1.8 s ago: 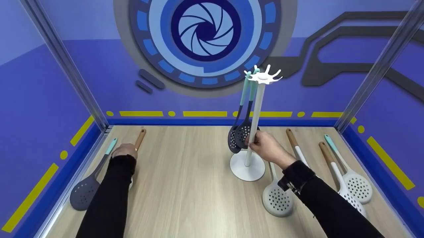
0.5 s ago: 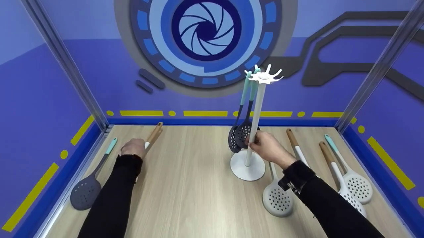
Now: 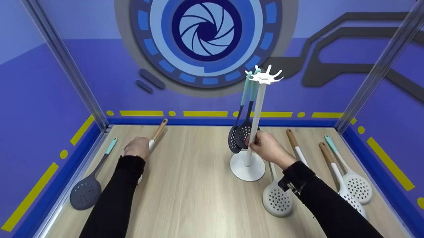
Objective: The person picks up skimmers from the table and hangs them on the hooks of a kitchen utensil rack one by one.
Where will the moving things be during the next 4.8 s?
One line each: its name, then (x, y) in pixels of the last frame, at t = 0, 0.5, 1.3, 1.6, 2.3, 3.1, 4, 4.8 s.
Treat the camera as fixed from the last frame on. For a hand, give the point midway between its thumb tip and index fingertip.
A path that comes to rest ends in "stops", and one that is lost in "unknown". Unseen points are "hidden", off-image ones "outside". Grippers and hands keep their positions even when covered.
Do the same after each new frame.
white ladle with wooden handle: (150, 144) (156, 141) (165, 137) (169, 136) (178, 135) (186, 131) (192, 128) (200, 124)
left hand: (147, 154) (153, 151) (163, 145) (167, 144) (176, 143) (185, 137) (191, 133) (200, 128)

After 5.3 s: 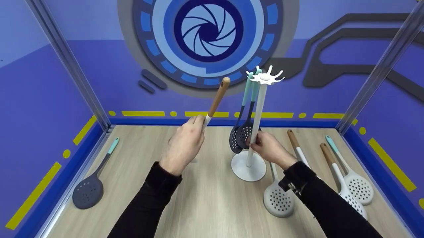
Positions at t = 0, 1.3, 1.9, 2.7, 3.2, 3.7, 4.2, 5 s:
white ladle with wooden handle: (206, 122) (225, 118) (228, 118) (229, 118) (231, 120) (232, 120) (234, 121) (236, 121)
left hand: (207, 127) (224, 125) (228, 124) (228, 124) (230, 127) (232, 127) (234, 126) (236, 127)

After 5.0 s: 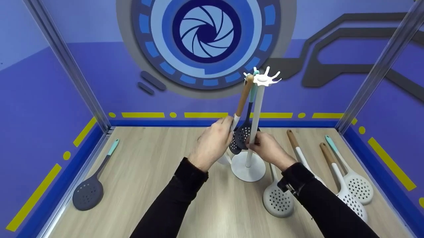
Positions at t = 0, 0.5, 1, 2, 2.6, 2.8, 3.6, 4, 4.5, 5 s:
left hand: (235, 128) (236, 130) (236, 131) (222, 132) (207, 134) (202, 134) (180, 137) (172, 138) (162, 140) (153, 143)

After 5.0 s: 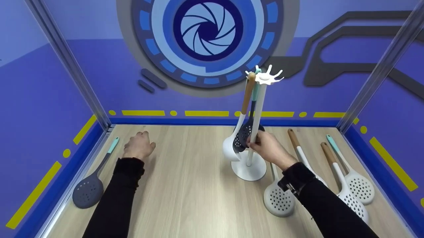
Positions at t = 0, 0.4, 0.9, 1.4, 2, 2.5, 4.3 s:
left hand: (153, 142) (145, 144) (136, 148) (130, 154) (125, 158) (124, 161) (114, 164)

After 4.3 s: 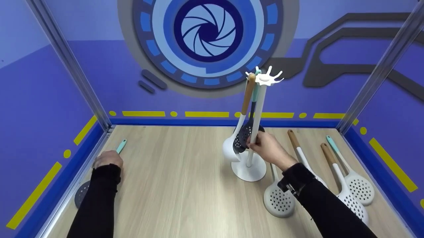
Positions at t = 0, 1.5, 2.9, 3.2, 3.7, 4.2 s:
dark gray skimmer with teal handle: (101, 170) (109, 164) (132, 149) (141, 144) (152, 139) (163, 134)
white utensil rack: (256, 124) (256, 124) (249, 125) stops
left hand: (115, 165) (118, 164) (139, 149) (146, 144) (157, 137) (167, 133)
right hand: (251, 147) (250, 146) (243, 146) stops

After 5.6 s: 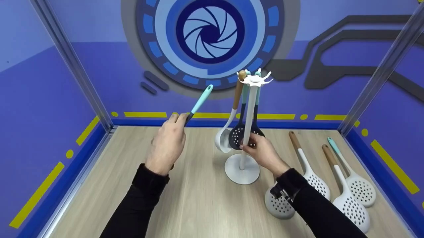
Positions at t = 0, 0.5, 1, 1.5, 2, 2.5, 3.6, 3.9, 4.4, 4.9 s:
dark gray skimmer with teal handle: (183, 124) (189, 122) (197, 121) (204, 120) (208, 121) (211, 122) (215, 126) (216, 127) (219, 127) (220, 129)
left hand: (188, 123) (195, 119) (204, 116) (211, 115) (215, 116) (217, 117) (220, 123) (222, 124) (223, 127) (224, 128)

